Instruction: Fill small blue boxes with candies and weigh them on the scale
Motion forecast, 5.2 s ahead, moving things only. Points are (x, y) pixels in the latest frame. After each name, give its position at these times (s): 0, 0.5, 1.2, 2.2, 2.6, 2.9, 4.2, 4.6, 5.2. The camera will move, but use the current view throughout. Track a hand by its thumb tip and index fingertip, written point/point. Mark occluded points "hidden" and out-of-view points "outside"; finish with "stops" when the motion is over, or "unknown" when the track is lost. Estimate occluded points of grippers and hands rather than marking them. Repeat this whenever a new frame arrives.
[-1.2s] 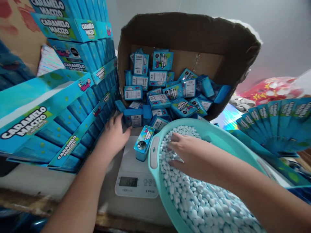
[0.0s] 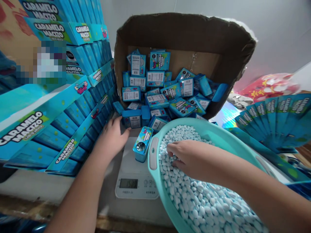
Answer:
left hand: (128, 128)/(122, 116) (128, 127)/(122, 117) (128, 127)/(122, 117) (129, 127)/(122, 115) (129, 127)/(123, 115) (129, 126)/(122, 114) (131, 126)/(121, 112) (129, 124)/(120, 111) (134, 127)/(129, 114)

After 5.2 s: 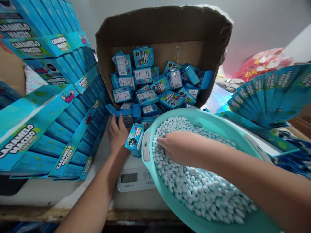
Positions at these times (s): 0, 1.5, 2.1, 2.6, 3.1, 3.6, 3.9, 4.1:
small blue candy box: (135, 139) (135, 139) (135, 139) (135, 139) (135, 139) (131, 138) (6, 59) outside
left hand: (128, 126)/(121, 115) (123, 121)/(112, 109) (125, 123)/(117, 111) (124, 122)/(118, 111) unknown

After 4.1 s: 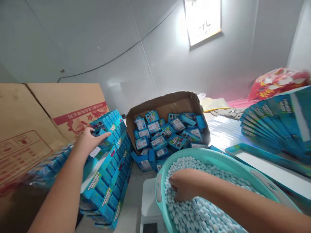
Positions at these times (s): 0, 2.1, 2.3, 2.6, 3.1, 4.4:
small blue candy box: (99, 129) (104, 148) stops
small blue candy box: (144, 163) (144, 163) (144, 163) (144, 163) (150, 160) (174, 158)
right hand: (180, 204)/(177, 200) (177, 201)/(179, 193) (181, 205)/(180, 193) (187, 219)/(179, 200) (179, 178)/(180, 179) (189, 184)/(186, 177)

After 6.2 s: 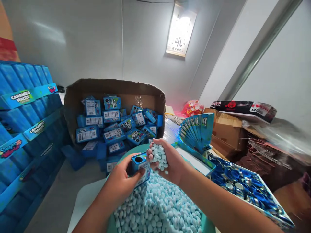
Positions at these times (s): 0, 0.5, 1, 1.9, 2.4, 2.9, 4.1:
handful of pale blue candies: (159, 157) (154, 143) (149, 152) (147, 155) (147, 157) hidden hidden
left hand: (146, 166)/(144, 153) (148, 172)/(149, 157) (146, 175)/(149, 156) (146, 171)/(145, 154) (147, 171)/(147, 158) (144, 167)/(138, 153) (143, 167)/(134, 158)
right hand: (153, 141)/(153, 145) (151, 128)/(150, 134) (147, 132)/(147, 141) (144, 138)/(143, 150) (142, 142)/(140, 154) (139, 152)/(131, 155) (139, 156)/(138, 161)

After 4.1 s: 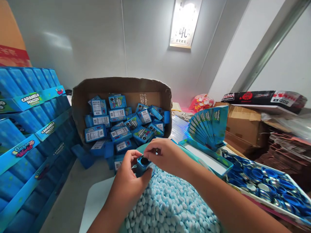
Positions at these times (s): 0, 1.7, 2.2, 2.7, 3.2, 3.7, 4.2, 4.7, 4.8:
small blue candy box: (143, 165) (140, 158) (142, 166) (150, 168) (150, 171) (150, 170) (150, 170) stops
handful of pale blue candies: hidden hidden (163, 168) (160, 146) (153, 156) (150, 159) (147, 165) hidden hidden
left hand: (151, 166)/(141, 156) (143, 160)/(133, 155) (149, 166)/(137, 167) (155, 173)/(146, 170) (157, 172)/(148, 170) (157, 170)/(148, 158) (157, 171)/(157, 162) (156, 174)/(154, 166) (156, 175)/(155, 166)
right hand: (146, 154)/(146, 159) (152, 196)/(157, 186) (152, 158)/(155, 167) (154, 133)/(156, 137) (146, 138)/(149, 144) (149, 135)/(151, 149) (148, 139)/(143, 156) (157, 135)/(137, 146) (157, 139)/(134, 144)

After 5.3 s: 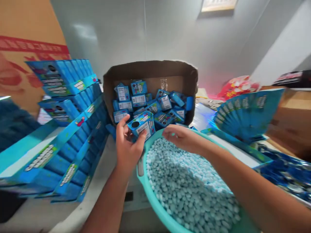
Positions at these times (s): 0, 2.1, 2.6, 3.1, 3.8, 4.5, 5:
small blue candy box: (142, 126) (128, 158) (128, 158) (121, 159) (108, 147) (119, 147) (141, 149)
right hand: (165, 138)/(163, 138) (159, 158)/(159, 158) (160, 159)/(159, 158) (159, 159)/(159, 158) (165, 167)/(160, 157) (165, 160)/(166, 161) (150, 164)/(143, 146)

